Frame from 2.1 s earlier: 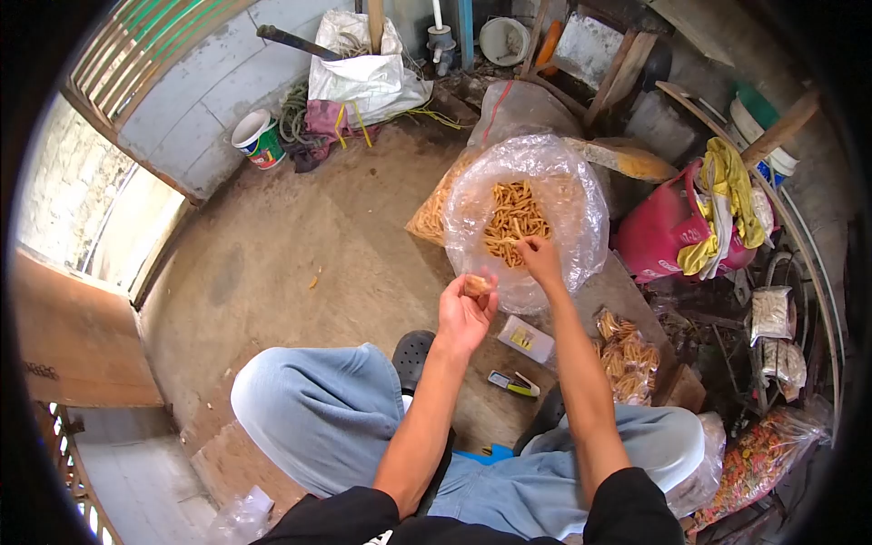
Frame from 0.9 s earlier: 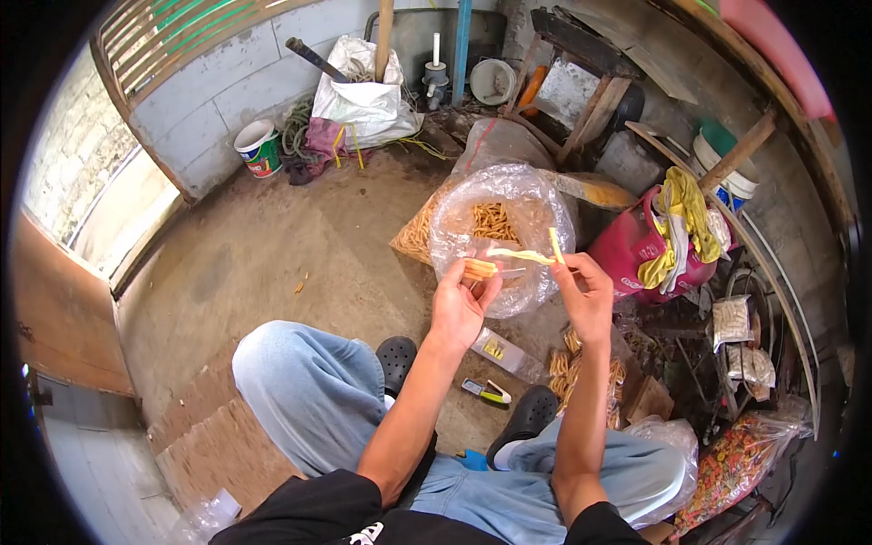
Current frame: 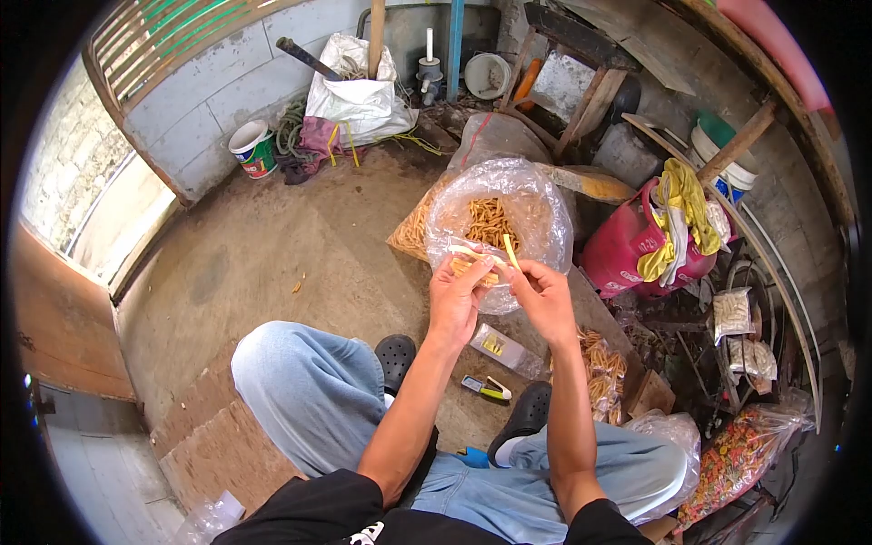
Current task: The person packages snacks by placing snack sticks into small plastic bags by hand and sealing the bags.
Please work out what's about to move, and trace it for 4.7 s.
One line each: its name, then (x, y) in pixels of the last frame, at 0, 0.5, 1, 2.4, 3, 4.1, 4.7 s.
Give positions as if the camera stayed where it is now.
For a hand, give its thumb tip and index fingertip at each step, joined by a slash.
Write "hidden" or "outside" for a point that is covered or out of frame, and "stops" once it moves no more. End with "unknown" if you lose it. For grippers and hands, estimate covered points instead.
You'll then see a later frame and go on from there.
small clear plastic snack bag: (477, 268) (479, 271) (484, 269) (497, 272) (496, 285) (469, 286) (451, 286)
left hand: (484, 260)/(477, 247) (494, 266)/(492, 256) (463, 250)/(487, 253) (479, 258)/(502, 259) (470, 260)/(487, 263) (453, 271)/(466, 273) (436, 271)/(446, 271)
right hand: (510, 272)/(503, 267) (506, 268)/(511, 268) (517, 269)/(518, 259) (519, 272)/(521, 265) (529, 282)/(519, 271) (466, 259)/(467, 256) (473, 254)/(475, 251)

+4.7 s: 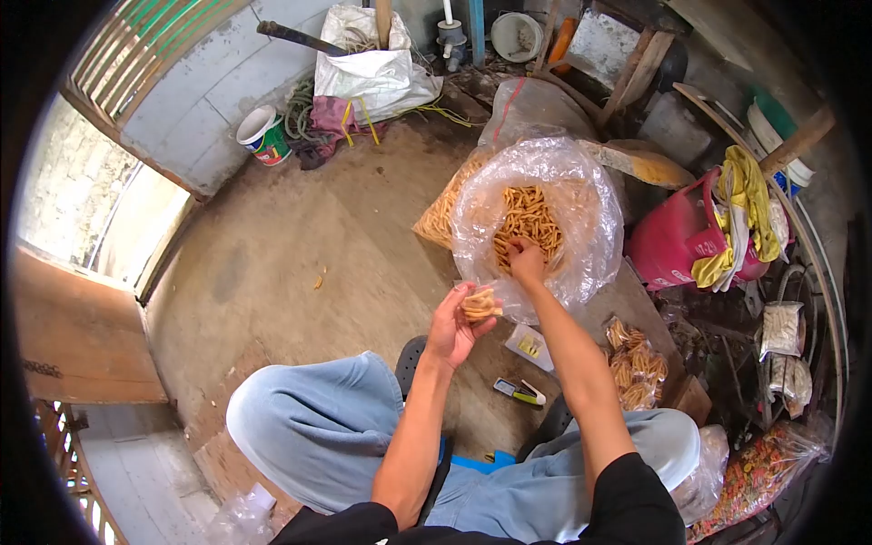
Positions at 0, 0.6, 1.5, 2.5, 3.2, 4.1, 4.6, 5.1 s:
small clear plastic snack bag: (480, 304) (494, 302) (549, 337) (521, 330) (538, 338) (510, 307) (454, 292) (449, 281)
pair of yellow snack sticks: hidden hidden (604, 332) (599, 318) (557, 325) hidden hidden hidden
left hand: (462, 287)/(474, 285) (471, 283)/(488, 281) (524, 307)/(546, 303) (505, 305)/(522, 295) (540, 335)/(535, 297) (512, 311)/(498, 277) (427, 276)/(446, 268) (422, 268)/(436, 265)
right hand: (509, 247)/(511, 243) (514, 246)/(514, 244) (626, 347)/(629, 329) (626, 342)/(630, 326) (589, 333)/(593, 321) (588, 334)/(569, 310) (548, 268)/(546, 260) (519, 252)/(518, 238)

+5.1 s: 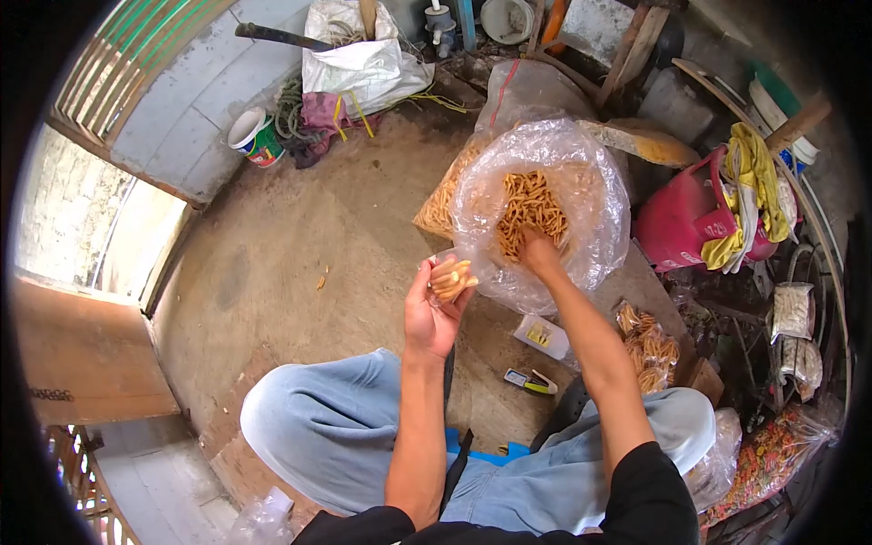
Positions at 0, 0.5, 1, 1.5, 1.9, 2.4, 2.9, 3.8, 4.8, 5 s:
small clear plastic snack bag: (451, 278) (460, 278) (463, 281) (484, 283) (519, 310) (520, 314) (505, 289) (512, 299) (535, 331) (488, 307)
yellow snack stick: hidden hidden hidden (549, 237) (556, 300) hidden hidden hidden hidden hidden
left hand: (422, 265)/(436, 262) (431, 265)/(443, 259) (432, 267)/(446, 263) (448, 272)/(463, 262) (480, 286)/(501, 283) (495, 284)/(516, 282) (492, 277)/(492, 264) (476, 277)/(497, 273) (533, 317)/(533, 294) (466, 288)/(481, 283)
right hand: (523, 240)/(521, 225) (527, 220)/(529, 213) (516, 219)/(517, 218) (579, 226)/(575, 219) (583, 309)/(590, 294) (537, 317)/(544, 310) (539, 231)/(534, 227) (623, 250)/(620, 243) (578, 327)/(571, 309) (631, 276)/(617, 265)

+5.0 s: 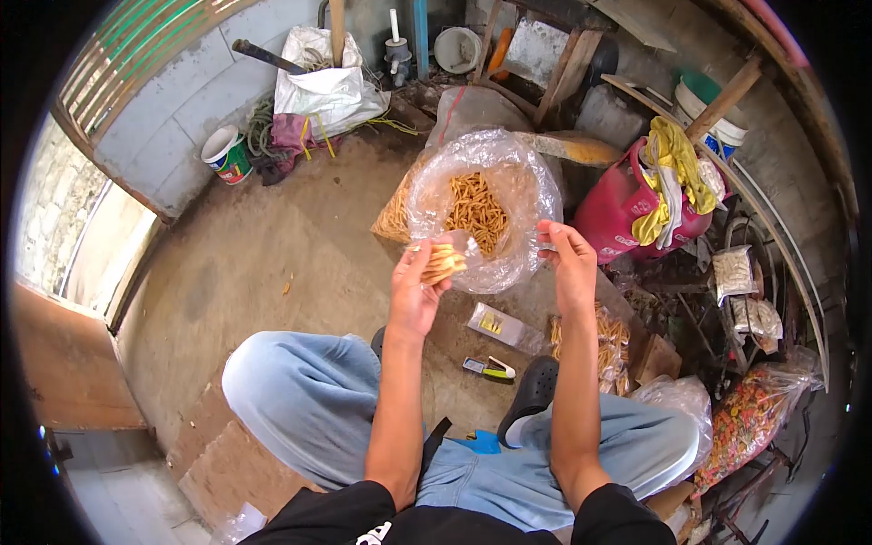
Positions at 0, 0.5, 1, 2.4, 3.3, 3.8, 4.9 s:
small clear plastic snack bag: (441, 260) (447, 267) (458, 263) (459, 247) (464, 256) (477, 264) (486, 297)
yellow snack stick: hidden hidden hidden (532, 205) (472, 245) hidden hidden
left hand: (423, 244)/(435, 242) (430, 250)/(442, 248) (445, 245)/(455, 248) (427, 239)/(443, 229) (468, 259)/(458, 232) (458, 252)/(458, 234) (490, 270)/(492, 260)
right hand: (555, 228)/(544, 223) (483, 229)/(483, 220) (462, 208)/(463, 199) (562, 211)/(561, 201) (506, 255)/(500, 246) (508, 258)/(508, 238) (511, 277)/(506, 269)

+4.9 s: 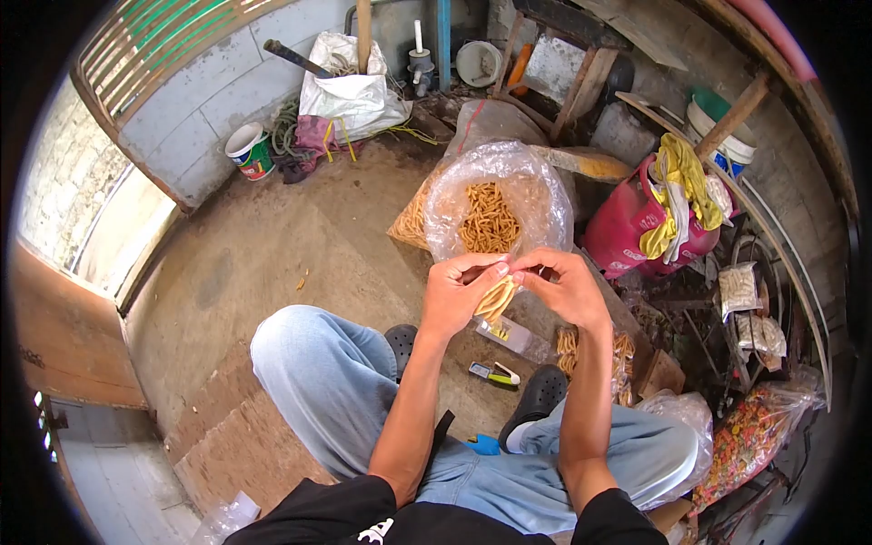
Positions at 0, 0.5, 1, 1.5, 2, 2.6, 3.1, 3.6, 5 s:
small clear plastic snack bag: (496, 293) (499, 297) (501, 289) (502, 281) (502, 282) (496, 255) (494, 253) (502, 245) (517, 257)
left hand: (500, 268)/(503, 259) (509, 280)/(513, 279) (505, 270)/(509, 269) (500, 264)/(508, 259) (497, 258)/(502, 254) (499, 236)/(496, 240) (496, 232)/(490, 236) (504, 221)/(504, 226) (510, 218)/(493, 202)
right hand: (520, 275)/(515, 268) (517, 278)/(517, 274) (510, 269)/(513, 266) (526, 259)/(527, 253) (526, 252)/(523, 246) (505, 243)/(501, 246) (503, 242)/(501, 246) (520, 229)/(516, 231) (536, 253)/(531, 231)

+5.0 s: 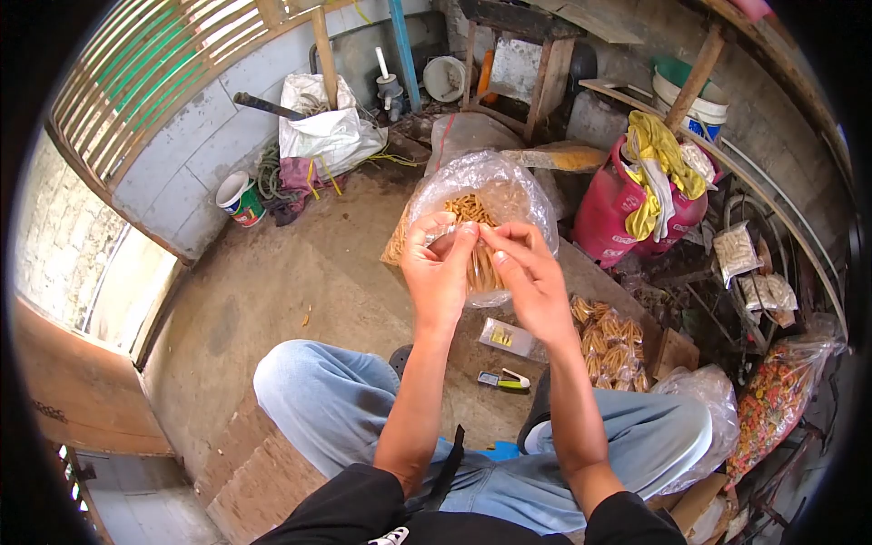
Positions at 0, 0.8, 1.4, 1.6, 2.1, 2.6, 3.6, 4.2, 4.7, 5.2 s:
small clear plastic snack bag: (481, 264) (507, 271) (516, 273) (516, 274) (514, 274) (518, 281) (514, 288) stops
left hand: (469, 229)/(452, 216) (501, 244)/(502, 233) (510, 246)/(506, 234) (507, 249)/(508, 237) (514, 252)/(521, 237) (515, 254)/(524, 244) (515, 254)/(516, 249) (516, 263)/(511, 247) (525, 275)/(520, 258) (514, 269)/(514, 270)
right hand: (497, 258)/(489, 238) (527, 247)/(523, 245) (525, 247)/(523, 248) (522, 246)/(520, 247) (530, 245)/(523, 242) (528, 252)/(521, 248) (528, 259)/(525, 248) (536, 260)/(529, 249) (533, 270)/(536, 272) (526, 266)/(526, 267)

